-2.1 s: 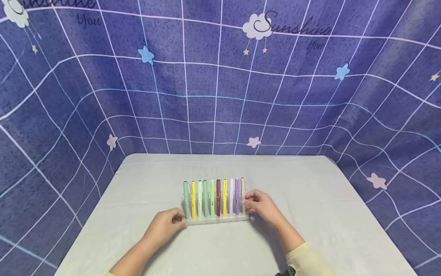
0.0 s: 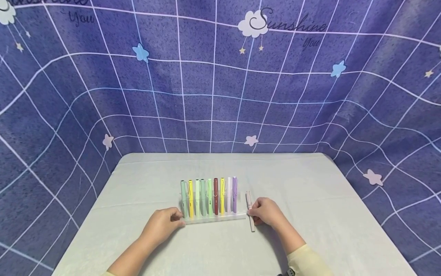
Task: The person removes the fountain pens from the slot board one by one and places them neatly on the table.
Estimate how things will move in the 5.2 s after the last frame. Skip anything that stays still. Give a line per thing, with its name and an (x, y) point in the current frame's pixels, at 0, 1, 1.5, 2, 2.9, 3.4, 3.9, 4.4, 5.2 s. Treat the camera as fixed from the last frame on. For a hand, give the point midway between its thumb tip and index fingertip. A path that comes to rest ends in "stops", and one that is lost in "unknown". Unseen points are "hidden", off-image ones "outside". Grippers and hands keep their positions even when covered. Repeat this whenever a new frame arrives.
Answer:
purple fountain pen: (235, 195) (235, 195) (235, 195) (235, 194) (249, 185) (260, 196) (258, 210) (257, 211) (259, 217)
right hand: (246, 213) (248, 212) (241, 199) (229, 200) (243, 187) (255, 199) (254, 212) (255, 212) (233, 196)

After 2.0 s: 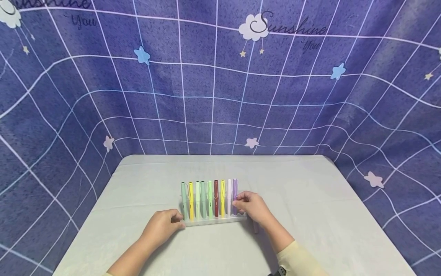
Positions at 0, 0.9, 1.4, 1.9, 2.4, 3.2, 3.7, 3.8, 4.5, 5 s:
purple fountain pen: (235, 196) (250, 187) (261, 199) (259, 212) (258, 213) (260, 219) stops
pale lavender fountain pen: (229, 197) (229, 197) (229, 197) (229, 197) (229, 197) (229, 197) (229, 197) (229, 197) (238, 190) (260, 195)
right hand: (230, 202) (244, 190) (256, 201) (255, 214) (256, 214) (234, 199) (223, 202) (223, 203) (232, 192) (253, 196)

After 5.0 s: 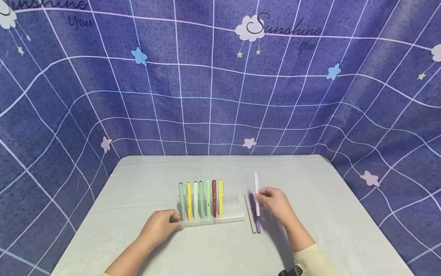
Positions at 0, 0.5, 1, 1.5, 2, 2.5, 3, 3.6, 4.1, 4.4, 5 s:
pale lavender fountain pen: (257, 194) (261, 212) stops
yellow fountain pen: (221, 198) (221, 198) (221, 198) (221, 198) (221, 198) (221, 198) (221, 198) (226, 194) (238, 199) (247, 198) (265, 201)
right hand: (251, 196) (257, 213) (257, 214) (256, 208) (234, 199) (217, 202) (216, 205) (220, 200) (233, 204) (241, 202) (260, 206)

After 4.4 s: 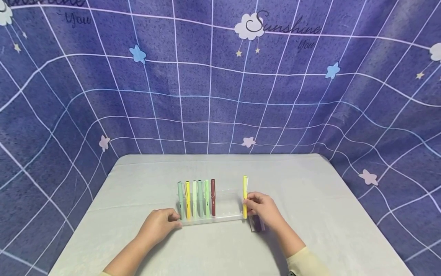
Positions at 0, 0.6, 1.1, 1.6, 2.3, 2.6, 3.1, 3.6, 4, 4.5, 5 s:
yellow fountain pen: (245, 197) (264, 200) (263, 209) stops
dark red fountain pen: (213, 197) (213, 197) (213, 197) (213, 197) (213, 197) (213, 197) (213, 197) (213, 197) (216, 194) (224, 198) (233, 198)
right hand: (240, 201) (258, 204) (259, 214) (261, 214) (243, 199) (224, 200) (209, 203) (208, 204) (210, 200) (218, 203) (227, 202)

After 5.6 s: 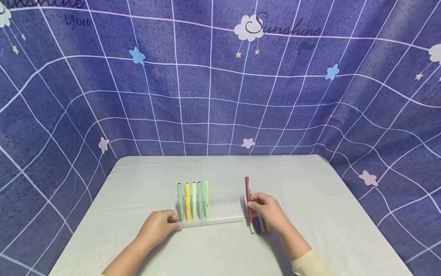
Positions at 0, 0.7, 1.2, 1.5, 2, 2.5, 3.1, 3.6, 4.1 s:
dark red fountain pen: (249, 199) (269, 207) (269, 212) stops
right hand: (244, 203) (263, 210) (264, 215) (265, 216) (262, 204) (231, 201) (207, 204) (201, 206) (201, 207)

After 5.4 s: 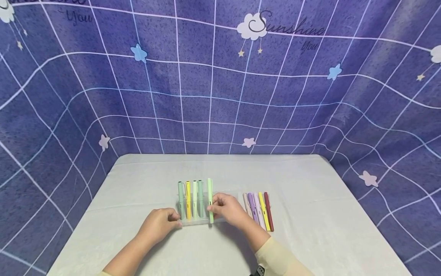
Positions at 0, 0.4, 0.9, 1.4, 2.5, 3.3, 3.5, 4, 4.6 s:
light green fountain pen: (211, 201) (216, 201) (228, 202) (246, 199) (275, 211) (273, 208) stops
right hand: (204, 208) (211, 208) (221, 208) (240, 203) (269, 215) (248, 201) (232, 200) (204, 202) (196, 208)

